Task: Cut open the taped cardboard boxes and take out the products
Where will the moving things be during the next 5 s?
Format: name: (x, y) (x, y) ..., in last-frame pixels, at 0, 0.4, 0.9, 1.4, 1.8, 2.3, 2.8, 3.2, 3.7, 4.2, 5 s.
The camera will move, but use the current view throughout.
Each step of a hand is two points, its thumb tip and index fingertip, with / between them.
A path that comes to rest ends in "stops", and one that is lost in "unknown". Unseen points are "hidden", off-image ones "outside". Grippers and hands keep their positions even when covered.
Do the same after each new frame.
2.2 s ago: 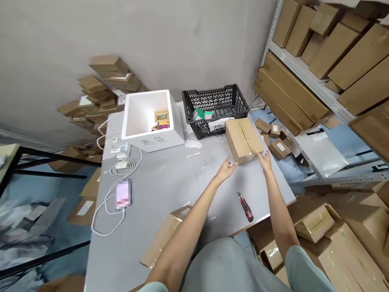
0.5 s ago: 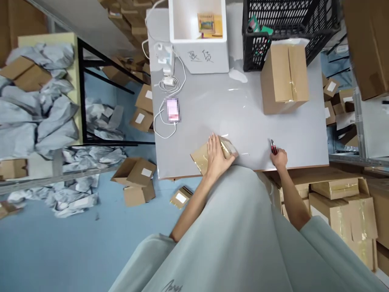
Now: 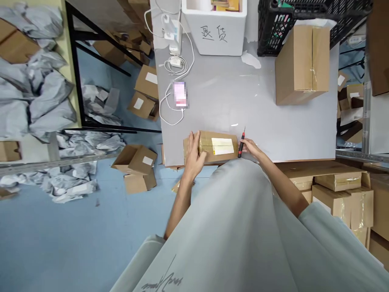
small cardboard box with white label: (213, 148) (231, 140) (231, 141) (233, 141) (232, 142) (233, 143) (235, 141) (236, 141) (235, 140) (235, 140) (251, 135)
red and black utility knife: (241, 144) (256, 136) (246, 134) (223, 145) (220, 145) (214, 145) (250, 141) (271, 139) (267, 140) (270, 139) (278, 137)
left hand: (205, 151)/(198, 131) (216, 146)/(207, 127) (221, 148)/(217, 132) (219, 149)/(219, 132) (219, 150)/(219, 133) (219, 150)/(219, 133) (220, 149)/(218, 132) (223, 148)/(218, 133) (241, 143)/(240, 129) (249, 139)/(255, 131) (237, 141)/(234, 119)
right hand: (239, 140)/(240, 143) (253, 133)/(255, 135) (247, 140)/(250, 129) (230, 147)/(225, 139) (228, 148)/(224, 141) (224, 146)/(222, 143) (261, 139)/(252, 138) (275, 139)/(269, 137) (266, 142)/(261, 139) unknown

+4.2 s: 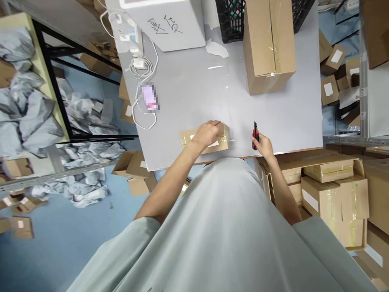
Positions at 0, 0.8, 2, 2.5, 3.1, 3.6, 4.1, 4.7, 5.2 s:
small cardboard box with white label: (204, 139) (211, 132) (203, 136) (205, 137) (206, 139) (203, 136) stops
red and black utility knife: (237, 135) (238, 133) (195, 148) (191, 152) (207, 161) (228, 150) (228, 140) (225, 136) (225, 137)
left hand: (218, 136)/(224, 126) (198, 141)/(188, 117) (186, 131)/(189, 128) (188, 132)/(190, 129) (185, 134)/(189, 131) (188, 133)/(191, 127) (220, 137)/(223, 131) stops

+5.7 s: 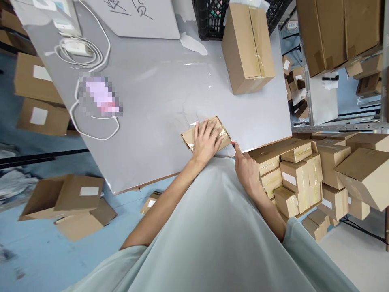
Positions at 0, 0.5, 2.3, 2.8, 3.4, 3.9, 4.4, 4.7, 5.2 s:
small cardboard box with white label: (206, 135) (204, 136) (193, 144) (186, 146) (196, 144) (192, 146) (192, 145) (194, 145) (197, 144)
red and black utility knife: (233, 144) (225, 132) (235, 131) (216, 132) (203, 143) (187, 151) (178, 153) (178, 152) (229, 135)
left hand: (222, 137)/(222, 132) (222, 136)/(221, 131) (197, 149)/(189, 134) (159, 162)/(155, 150) (179, 157)/(173, 155) (179, 157)/(177, 160) stops
right hand: (239, 158)/(236, 143) (229, 147)/(227, 129) (232, 136)/(233, 140) (214, 137)/(219, 142) (205, 148)/(204, 141) (189, 155)/(187, 147) (185, 152)/(186, 150) (188, 151)/(187, 150) (233, 137)/(233, 133)

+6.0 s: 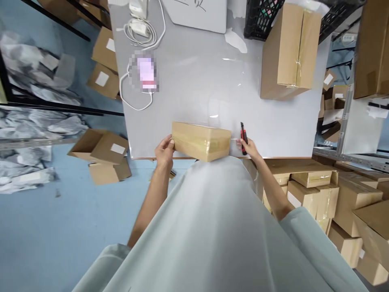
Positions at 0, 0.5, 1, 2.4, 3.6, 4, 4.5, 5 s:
small cardboard box with white label: (202, 141) (217, 130) (221, 132) (221, 133) (222, 133) (222, 133) (220, 131) (219, 130)
red and black utility knife: (243, 138) (241, 119) (243, 119) (209, 146) (212, 160) (248, 150) (244, 139) (242, 133)
left hand: (175, 138)/(173, 136) (200, 137)/(200, 135) (205, 131)/(204, 123) (203, 127)/(204, 122) (200, 128)/(205, 122) (222, 137)/(227, 128) (234, 140)/(238, 131) (234, 140)/(238, 131)
right hand: (239, 136)/(239, 140) (236, 125)/(236, 128) (241, 123)/(240, 118) (210, 154)/(211, 139) (214, 171)/(216, 157) (246, 158)/(252, 144) (243, 146)/(246, 133) (241, 142)/(245, 127)

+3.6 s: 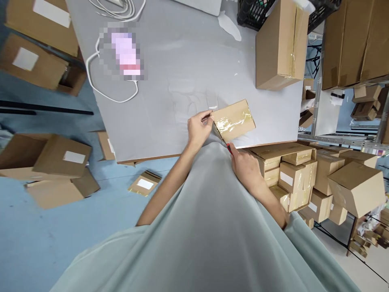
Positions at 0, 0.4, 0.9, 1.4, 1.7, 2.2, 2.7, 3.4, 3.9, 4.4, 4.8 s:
red and black utility knife: (229, 147) (266, 133) (266, 122) (264, 117) (265, 116) (265, 114) (267, 125) (266, 120) (267, 127) (275, 138) (266, 126)
left hand: (212, 118)/(214, 111) (237, 124)/(240, 115) (245, 127)/(248, 119) (246, 127)/(247, 119) (245, 128)/(247, 119) (245, 130)/(248, 119) (247, 135)/(247, 125) (246, 134)/(248, 122) (247, 138)/(250, 126) (246, 135)/(247, 123) (235, 143)/(234, 113)
right hand: (234, 156)/(231, 144) (261, 141)/(263, 129) (254, 132)/(254, 120) (252, 128)/(253, 114) (253, 128)/(254, 113) (254, 128)/(254, 113) (259, 142)/(259, 128) (255, 137)/(255, 122) (261, 143)/(261, 129) (267, 146)/(268, 136) (260, 133)/(261, 128)

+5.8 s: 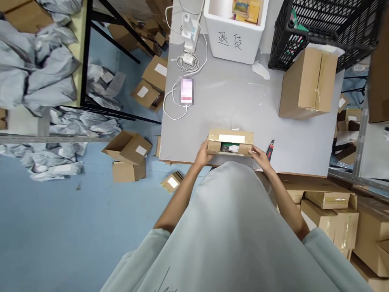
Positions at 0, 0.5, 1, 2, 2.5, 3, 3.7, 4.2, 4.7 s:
green product box: (229, 148) (229, 148) (229, 148) (229, 148) (243, 144) (238, 141) (252, 153) (239, 157) (232, 153)
right hand: (248, 150)/(248, 145) (257, 141)/(255, 135) (256, 126)/(255, 126) (264, 151)/(265, 148) (249, 148)/(247, 138) (244, 146)/(243, 133) (270, 152)/(277, 135) (260, 166)/(265, 146) (246, 167)/(253, 153)

